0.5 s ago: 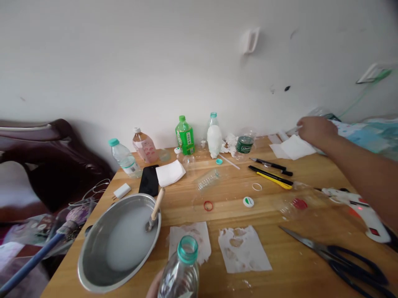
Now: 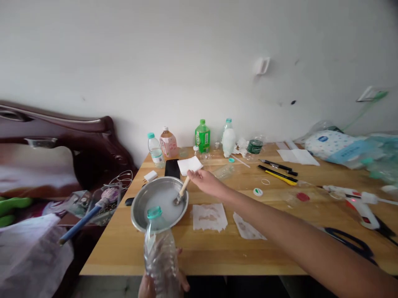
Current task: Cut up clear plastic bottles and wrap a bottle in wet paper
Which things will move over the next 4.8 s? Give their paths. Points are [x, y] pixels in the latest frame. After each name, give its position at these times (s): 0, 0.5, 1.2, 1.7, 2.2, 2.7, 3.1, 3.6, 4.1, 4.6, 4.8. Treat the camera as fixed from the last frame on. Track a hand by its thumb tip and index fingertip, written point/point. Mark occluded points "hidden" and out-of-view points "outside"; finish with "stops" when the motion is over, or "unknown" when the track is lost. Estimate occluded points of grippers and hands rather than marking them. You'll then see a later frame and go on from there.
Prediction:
clear plastic bottle with teal neck: hidden hidden [160, 169] [153, 172] [153, 182] [155, 186] stops
wooden-handled brush: [183, 189] [165, 189] [165, 192] [162, 195] [159, 191] [161, 194] [172, 186] [178, 180] [178, 177] [173, 176] [166, 180]
right hand: [185, 175]/[193, 184] [167, 183]/[175, 190] [174, 196]/[175, 201] [180, 207]/[175, 206] [191, 190]/[184, 190] [185, 198]/[180, 193] [192, 189]/[188, 186] [195, 184]/[192, 180] [193, 181]/[192, 177] [189, 184]/[186, 177] [182, 192]/[175, 182]

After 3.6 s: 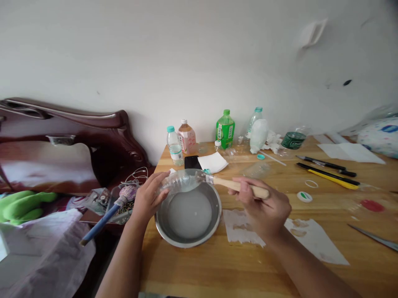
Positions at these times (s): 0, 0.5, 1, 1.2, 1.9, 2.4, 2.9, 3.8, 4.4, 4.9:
clear plastic bottle with teal neck: [182, 181] [181, 182] [179, 183] [182, 185] [175, 178] [181, 186] [174, 179] [175, 174] [174, 174] [180, 180]
wooden-handled brush: [231, 185] [226, 180] [222, 179] [217, 188] [224, 194] [223, 188] [224, 194] [219, 196] [211, 204] [212, 200]
left hand: [168, 190]/[169, 173] [174, 192]/[170, 176] [175, 195]/[172, 177] [176, 196]/[174, 179] [167, 189]/[161, 172] [175, 201]/[171, 176] [162, 186]/[158, 171] [167, 188]/[163, 169] [160, 180]/[159, 170] [169, 187]/[165, 172]
right hand: [238, 187]/[234, 182] [233, 183]/[230, 178] [230, 187]/[225, 177] [223, 198]/[216, 185] [233, 203]/[222, 193] [234, 200]/[223, 188] [233, 205]/[222, 195] [229, 210]/[217, 200] [221, 215]/[208, 209] [225, 218]/[213, 207]

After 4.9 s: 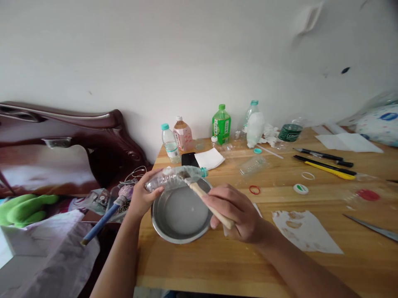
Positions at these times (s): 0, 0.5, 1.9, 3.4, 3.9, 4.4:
clear plastic bottle with teal neck: [175, 178] [172, 172] [167, 171] [174, 176] [167, 173] [156, 167]
wooden-handled brush: [204, 197] [209, 196] [212, 188] [222, 181] [225, 178] [211, 196]
left hand: [164, 186]/[161, 171] [154, 180]/[154, 168] [148, 176]/[154, 168] [165, 190]/[160, 173] [155, 185]/[149, 170] [142, 181]/[136, 167]
right hand: [217, 215]/[204, 204] [218, 211]/[207, 199] [219, 198]/[210, 186] [225, 193]/[219, 180] [244, 174]/[232, 176] [217, 178]/[224, 186]

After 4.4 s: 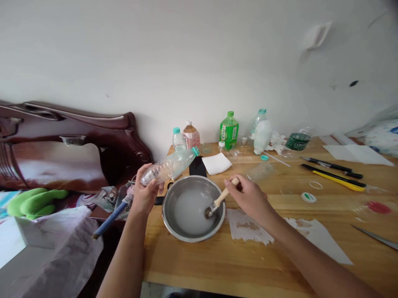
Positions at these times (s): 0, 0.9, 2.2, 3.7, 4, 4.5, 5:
clear plastic bottle with teal neck: [169, 167] [190, 174] [198, 170] [196, 174] [198, 176] [198, 176] [198, 168]
left hand: [157, 180]/[151, 166] [178, 186]/[173, 169] [183, 177]/[176, 154] [188, 188]/[176, 162] [192, 192]/[182, 167] [190, 185]/[184, 168] [188, 179]/[168, 157]
right hand: [227, 180]/[233, 189] [222, 164]/[216, 158] [230, 167]/[223, 162] [229, 169]/[222, 168] [230, 168]/[225, 176] [230, 168]/[228, 180] [234, 166]/[226, 165]

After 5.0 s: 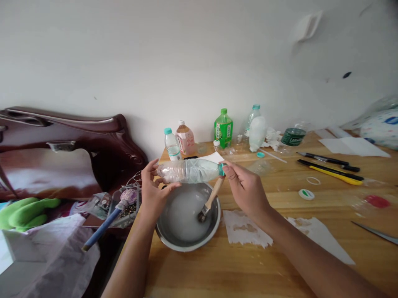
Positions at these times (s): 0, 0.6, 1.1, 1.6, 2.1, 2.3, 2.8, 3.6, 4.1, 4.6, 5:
clear plastic bottle with teal neck: [190, 171] [190, 177] [191, 181] [194, 180] [197, 179] [197, 180] [196, 179] [193, 178] stops
left hand: [180, 183]/[157, 160] [172, 186]/[169, 164] [174, 196]/[178, 173] [177, 192]/[175, 178] [179, 195]/[177, 178] [179, 194]/[176, 179] [171, 186]/[174, 174] [175, 188]/[173, 175] [180, 186]/[174, 171] stops
right hand: [227, 167]/[219, 166] [224, 170]/[218, 164] [227, 168]/[219, 166] [226, 168]/[219, 166] [228, 166]/[220, 164] [227, 166]/[220, 164] [228, 165]/[221, 169] [225, 171]/[220, 172] [220, 177]/[217, 174] stops

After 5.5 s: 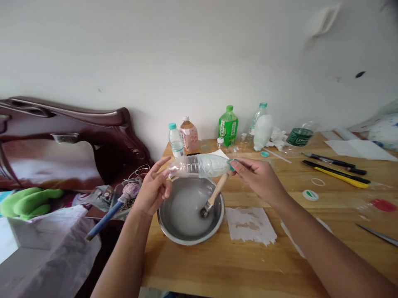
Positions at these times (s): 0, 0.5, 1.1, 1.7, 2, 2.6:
clear plastic bottle with teal neck: [201, 166] [201, 177] [206, 183] [206, 185] [207, 186] [207, 188]
left hand: [172, 171]/[171, 160] [190, 190]/[185, 166] [196, 201]/[188, 169] [197, 209]/[183, 169] [194, 200]/[188, 166] [198, 211]/[189, 174]
right hand: [231, 164]/[228, 171] [237, 168]/[234, 177] [245, 171]/[243, 187] [246, 171]/[244, 190] [247, 175]/[241, 184] [246, 175]/[240, 186]

